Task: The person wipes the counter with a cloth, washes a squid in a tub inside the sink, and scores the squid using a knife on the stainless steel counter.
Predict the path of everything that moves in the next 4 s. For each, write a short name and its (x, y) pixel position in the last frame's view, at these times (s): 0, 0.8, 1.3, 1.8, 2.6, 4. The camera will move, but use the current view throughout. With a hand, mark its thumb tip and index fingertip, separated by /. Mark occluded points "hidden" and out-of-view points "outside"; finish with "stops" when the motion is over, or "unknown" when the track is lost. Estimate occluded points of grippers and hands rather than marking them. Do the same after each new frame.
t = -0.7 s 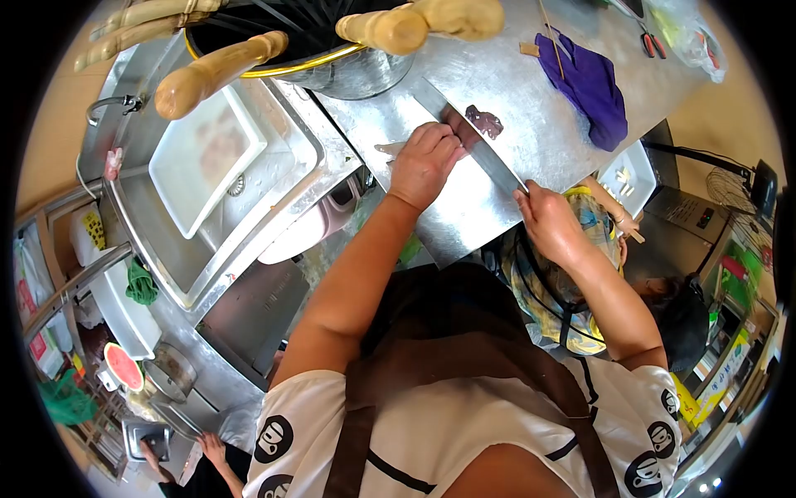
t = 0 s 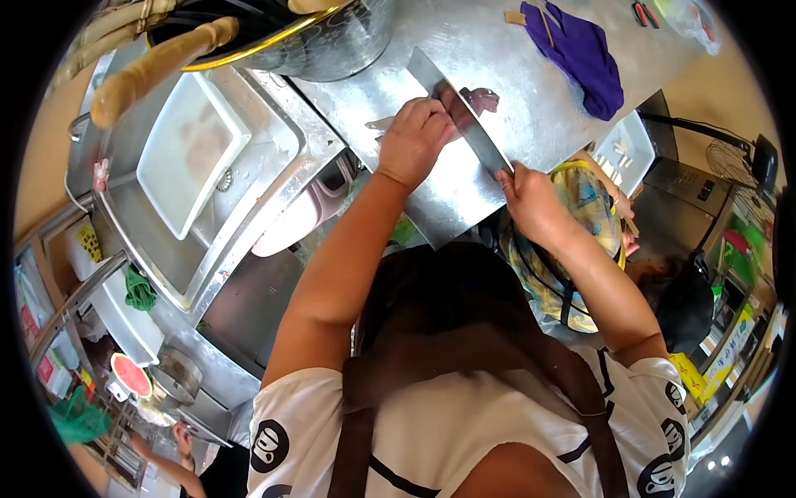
large steel kitchen knife: (463, 115) (467, 126) (451, 99) (455, 102) (453, 92) (481, 116)
left hand: (449, 132)/(449, 124) (446, 124)/(443, 118) (445, 125)/(442, 115) (457, 137)/(445, 114) (451, 131)/(450, 122) (431, 143)/(434, 124)
right hand: (500, 175)/(511, 182) (502, 184)/(511, 195) (485, 160)/(495, 168) (490, 164)/(500, 171) (472, 139)/(487, 149) (514, 185)/(522, 193)

